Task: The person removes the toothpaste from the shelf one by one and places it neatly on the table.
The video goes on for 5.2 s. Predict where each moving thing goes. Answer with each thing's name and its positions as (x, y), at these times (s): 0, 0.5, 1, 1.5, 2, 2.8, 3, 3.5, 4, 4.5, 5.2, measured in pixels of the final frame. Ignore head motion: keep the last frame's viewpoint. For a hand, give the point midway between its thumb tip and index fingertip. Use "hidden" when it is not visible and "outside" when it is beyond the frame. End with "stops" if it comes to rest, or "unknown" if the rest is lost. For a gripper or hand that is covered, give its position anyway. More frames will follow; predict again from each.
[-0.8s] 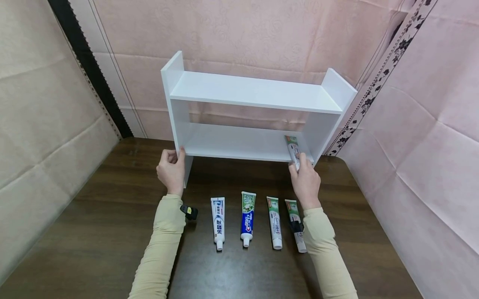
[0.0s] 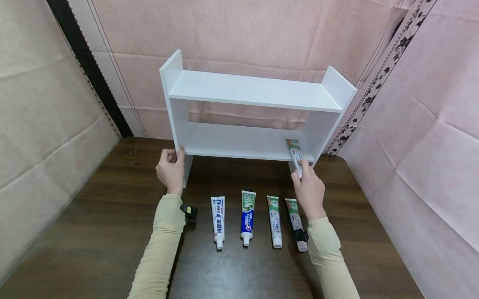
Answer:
green and white toothpaste tube: (296, 157) (297, 160) (299, 165) (301, 172) (308, 186) (323, 208) (322, 214) (317, 219) stops
right hand: (296, 167) (297, 172) (298, 177) (302, 187) (311, 199) (327, 214) (324, 218) (318, 227) (317, 231) stops

